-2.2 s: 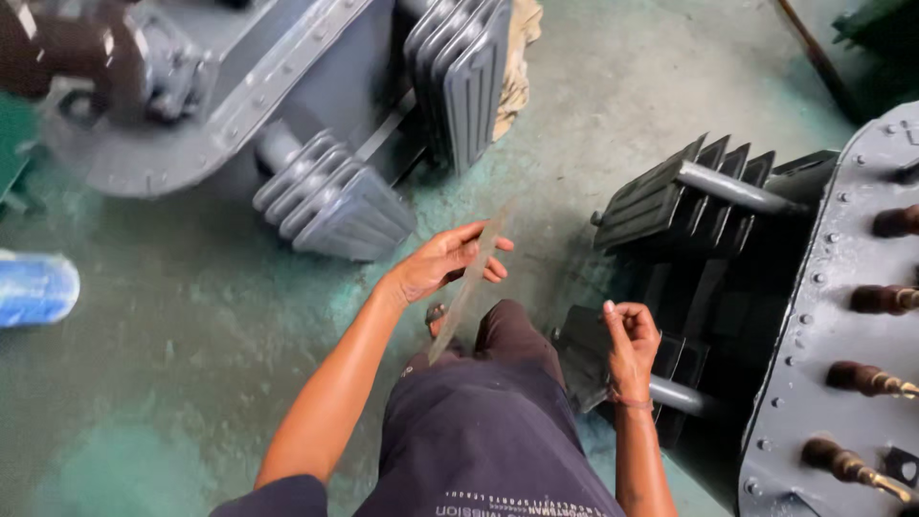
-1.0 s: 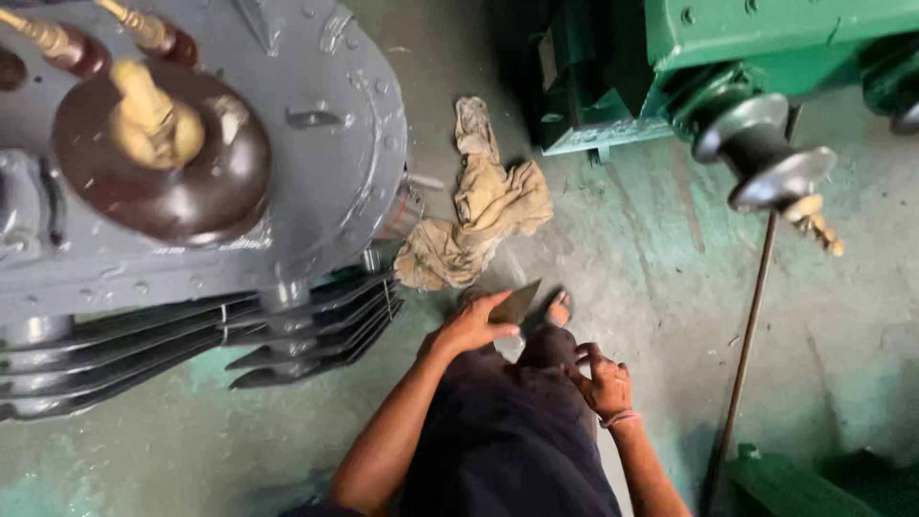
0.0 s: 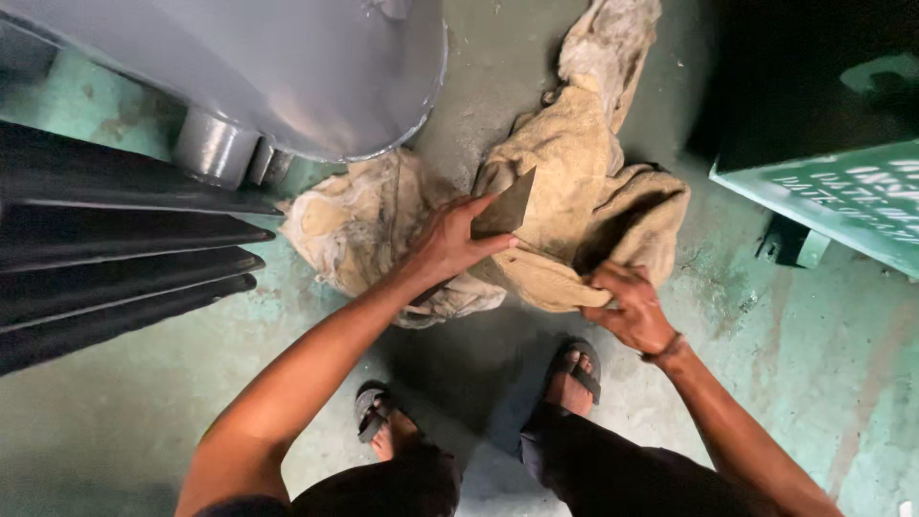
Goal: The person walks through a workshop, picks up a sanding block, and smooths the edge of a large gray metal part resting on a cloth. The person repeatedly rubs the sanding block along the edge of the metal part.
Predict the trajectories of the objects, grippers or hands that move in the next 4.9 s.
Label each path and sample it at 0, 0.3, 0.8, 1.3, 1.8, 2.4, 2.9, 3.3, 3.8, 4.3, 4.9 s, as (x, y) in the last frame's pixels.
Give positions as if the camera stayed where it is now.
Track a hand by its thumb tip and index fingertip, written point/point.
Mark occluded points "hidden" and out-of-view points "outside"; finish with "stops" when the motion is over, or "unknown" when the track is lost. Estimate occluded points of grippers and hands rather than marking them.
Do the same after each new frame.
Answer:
thin pointed metal sheet scraper: (495, 215) (533, 207) (488, 223) (475, 252) (465, 257) (432, 287) (472, 218) (470, 205) (430, 196) (432, 215) (445, 230)
dirty beige cloth: (531, 201) (534, 195) (510, 188) (514, 207) (507, 232) (525, 227) (491, 302) stops
left hand: (513, 247)/(492, 194) (506, 245)/(518, 195) (502, 235)/(498, 215) (476, 238)/(497, 247) (463, 256)/(486, 257) (447, 259)/(463, 275) (446, 191)/(463, 185) (466, 181)/(437, 171) (403, 169)/(389, 165) (389, 177)/(370, 165) (409, 198)/(394, 192)
right hand: (575, 309)/(585, 282) (552, 269)/(582, 254) (540, 240)/(568, 234) (515, 260)/(543, 254) (502, 290)/(535, 269) (533, 290)/(551, 273) (460, 216)/(470, 212) (514, 218)/(498, 190) (514, 268)/(527, 253) (510, 271)/(524, 263) (498, 258)/(511, 256)

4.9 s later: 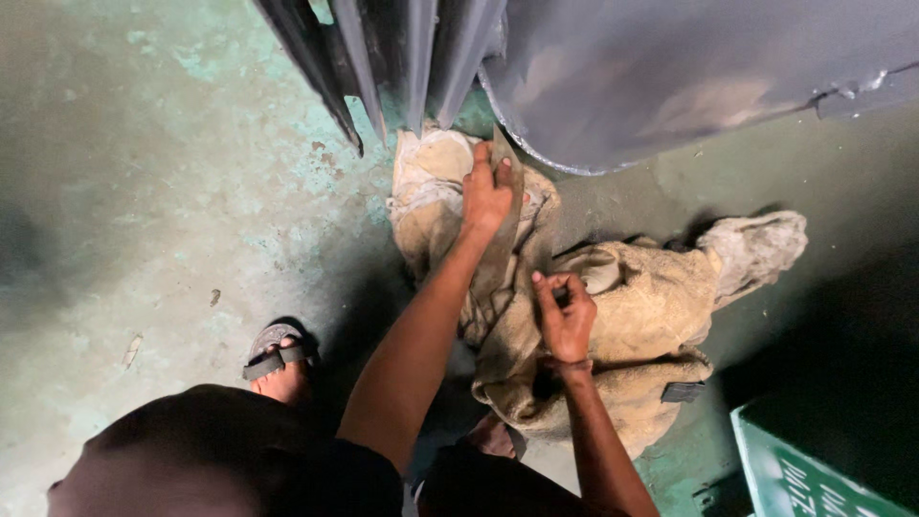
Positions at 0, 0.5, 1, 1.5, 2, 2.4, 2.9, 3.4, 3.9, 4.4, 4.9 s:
thin pointed metal sheet scraper: (505, 215) (533, 228) (534, 224) (529, 188) (533, 186) (528, 180) stops
left hand: (507, 163)/(497, 148) (527, 167)/(519, 171) (508, 148)/(501, 152) (527, 157)/(514, 165) (523, 157)/(516, 167) (535, 162)/(521, 156) (539, 160)/(529, 154) (538, 165)/(527, 152) (535, 162)/(526, 158) stops
right hand: (536, 273)/(544, 283) (537, 183)/(532, 198) (544, 169)/(527, 177) (545, 166)/(542, 196) (551, 171)/(538, 198) (552, 179)/(550, 203) (554, 178)/(550, 207) (551, 188)/(545, 217) (552, 187)/(553, 213) stops

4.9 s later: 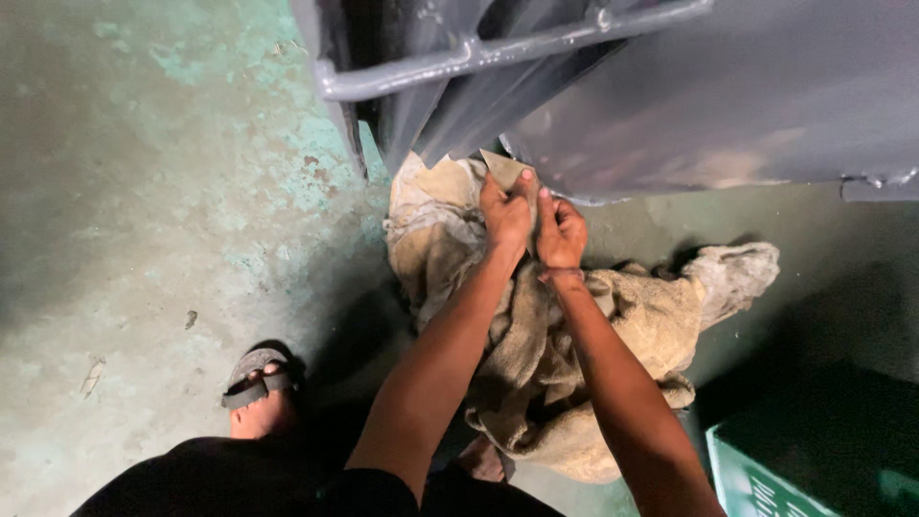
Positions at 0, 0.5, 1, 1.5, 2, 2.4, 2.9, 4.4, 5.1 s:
left hand: (528, 166)/(519, 163) (525, 165)/(512, 160) (523, 167)/(515, 161) (521, 167)/(513, 161) (519, 163)/(508, 153) (515, 156)/(501, 151) (506, 151)/(490, 142) (519, 163)/(514, 152) (506, 161)/(494, 146)
right hand: (543, 192)/(537, 220) (541, 189)/(535, 216) (540, 190)/(532, 215) (540, 186)/(528, 212) (535, 182)/(527, 212) (528, 180)/(516, 205) (517, 173)/(505, 204) (527, 181)/(515, 207) (521, 177)/(508, 206)

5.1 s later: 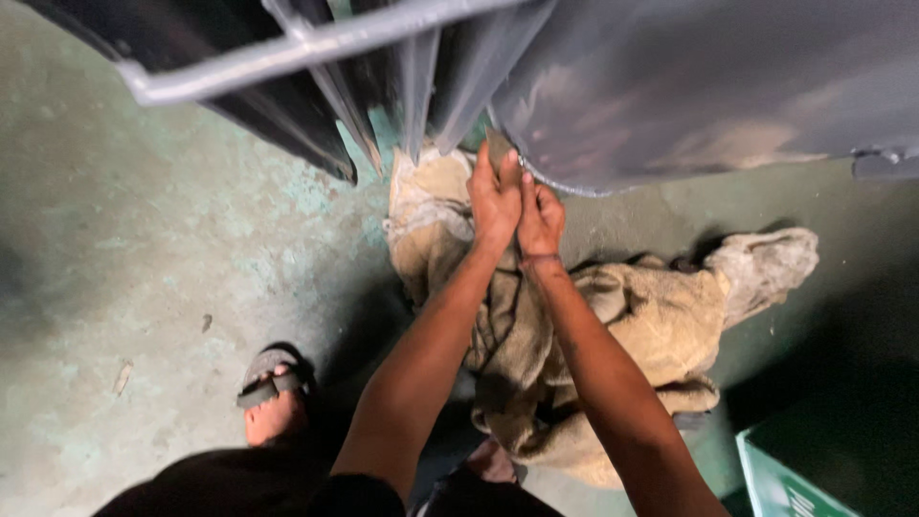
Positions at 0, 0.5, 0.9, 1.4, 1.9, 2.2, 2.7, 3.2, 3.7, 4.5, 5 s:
thin pointed metal sheet scraper: (510, 167) (518, 166) (518, 164) (521, 184) (506, 194) (515, 192) (509, 187) (498, 193) (516, 194) (529, 199) (533, 203)
left hand: (512, 154)/(500, 139) (528, 162)/(509, 141) (526, 155)/(511, 140) (516, 154)/(498, 141) (502, 135)/(476, 120) (516, 144)/(497, 125) (504, 132)/(489, 117) (515, 139)/(501, 113) (512, 149)/(493, 133) (522, 158)/(506, 149) (519, 159)/(514, 152)
right hand: (528, 170)/(517, 200) (535, 173)/(519, 194) (534, 171)/(518, 196) (533, 171)/(515, 193) (511, 165)/(506, 190) (524, 168)/(518, 193) (519, 165)/(516, 193) (511, 167)/(501, 182) (525, 177)/(521, 202) (538, 178)/(533, 204) (545, 181)/(547, 205)

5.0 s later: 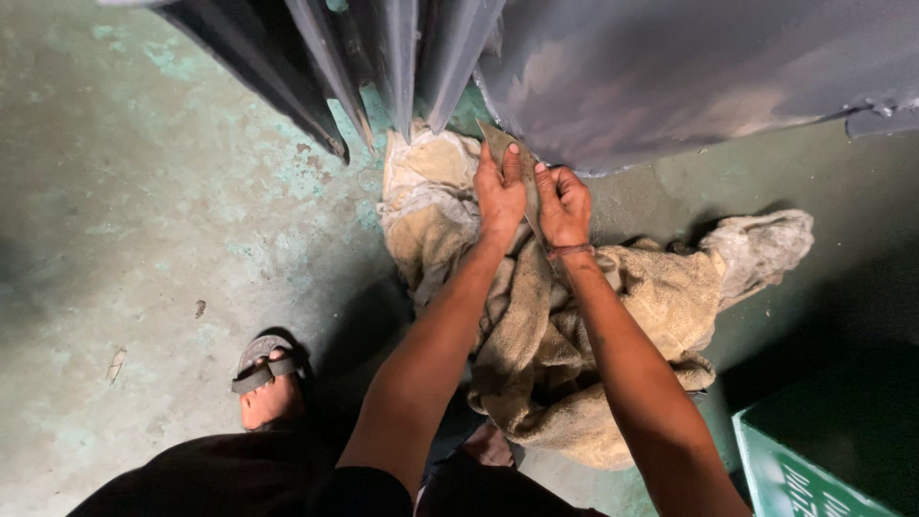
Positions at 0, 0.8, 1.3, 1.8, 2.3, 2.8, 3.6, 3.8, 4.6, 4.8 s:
thin pointed metal sheet scraper: (528, 190) (532, 187) (529, 190) (525, 183) (517, 182) (510, 187) (523, 186) (523, 182) (512, 188) (515, 181)
left hand: (514, 144)/(509, 138) (513, 140)/(500, 128) (517, 140)/(503, 133) (511, 138)/(495, 135) (509, 128)/(490, 119) (514, 131)/(505, 108) (506, 131)/(495, 128) (510, 135)/(503, 127) (508, 140)/(500, 126) (505, 139)/(492, 130)
right hand: (540, 167)/(543, 192) (542, 163)/(544, 188) (545, 167)/(544, 194) (537, 158)/(536, 187) (526, 149)/(521, 178) (518, 151)/(510, 179) (534, 154)/(531, 182) (533, 154)/(531, 182) (524, 166)/(524, 188) (526, 161)/(526, 184)

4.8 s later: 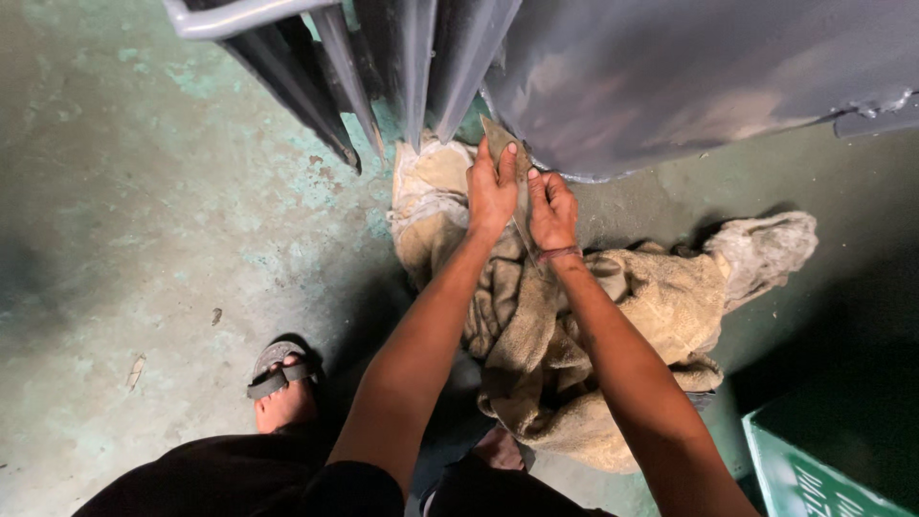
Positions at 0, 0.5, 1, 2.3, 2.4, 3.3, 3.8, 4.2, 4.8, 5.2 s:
left hand: (510, 148)/(498, 140) (510, 139)/(495, 123) (510, 137)/(497, 123) (505, 140)/(499, 130) (503, 139)/(504, 131) (505, 132)/(500, 126) (505, 138)/(495, 127) (497, 134)/(488, 124) (499, 131)/(494, 119) (499, 131)/(490, 116)

